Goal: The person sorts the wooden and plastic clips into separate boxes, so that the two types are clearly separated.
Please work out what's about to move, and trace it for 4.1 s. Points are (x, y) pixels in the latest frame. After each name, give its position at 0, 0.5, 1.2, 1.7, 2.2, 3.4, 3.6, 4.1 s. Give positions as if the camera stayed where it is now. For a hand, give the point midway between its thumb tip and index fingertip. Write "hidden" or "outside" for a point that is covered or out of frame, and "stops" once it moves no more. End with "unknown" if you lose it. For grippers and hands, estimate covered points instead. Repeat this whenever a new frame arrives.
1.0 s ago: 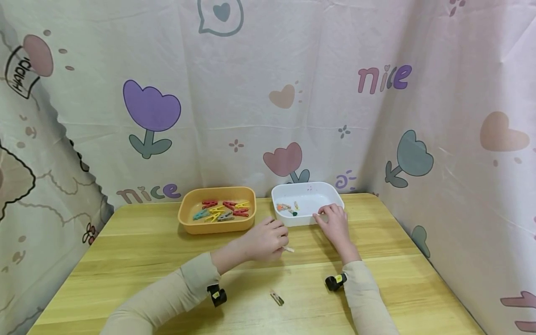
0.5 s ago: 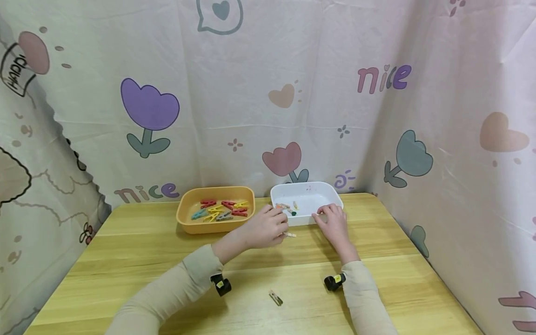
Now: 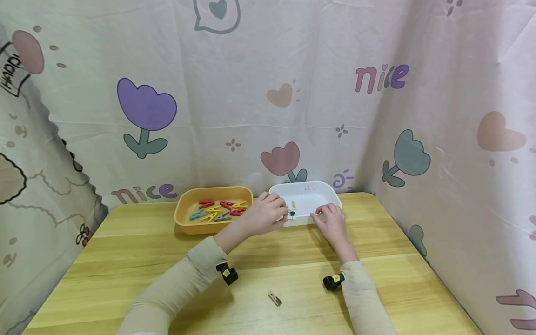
small pale wooden clip: (289, 218) (293, 205) (298, 192) (302, 188) (303, 187) (295, 205) stops
left hand: (281, 218) (284, 205) (289, 193) (292, 189) (295, 187) (294, 188) (293, 189) (291, 193)

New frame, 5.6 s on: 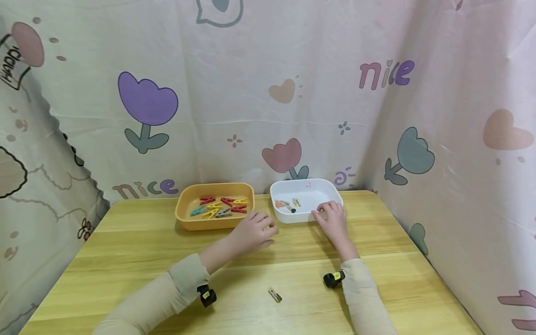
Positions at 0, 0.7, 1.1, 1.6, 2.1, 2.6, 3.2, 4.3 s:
wooden clip with dark decoration: (275, 295) (275, 295) (275, 295) (276, 296) (277, 294) (279, 283) (285, 264) (289, 212)
left hand: (270, 239) (267, 276) (264, 290) (266, 293) (266, 293) (268, 283) (274, 261) (279, 215)

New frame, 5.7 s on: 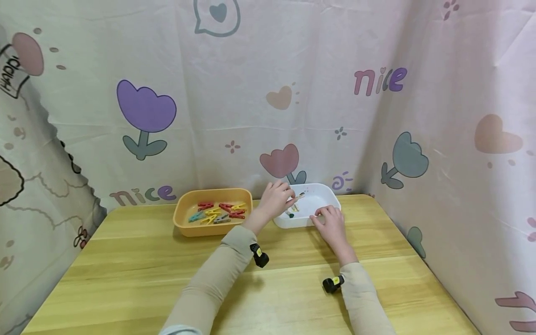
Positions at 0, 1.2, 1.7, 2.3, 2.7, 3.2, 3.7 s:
wooden clip with dark decoration: (298, 195) (303, 209) (305, 213) stops
left hand: (290, 200) (297, 199) (296, 200) (295, 199) (291, 198) (277, 197) unknown

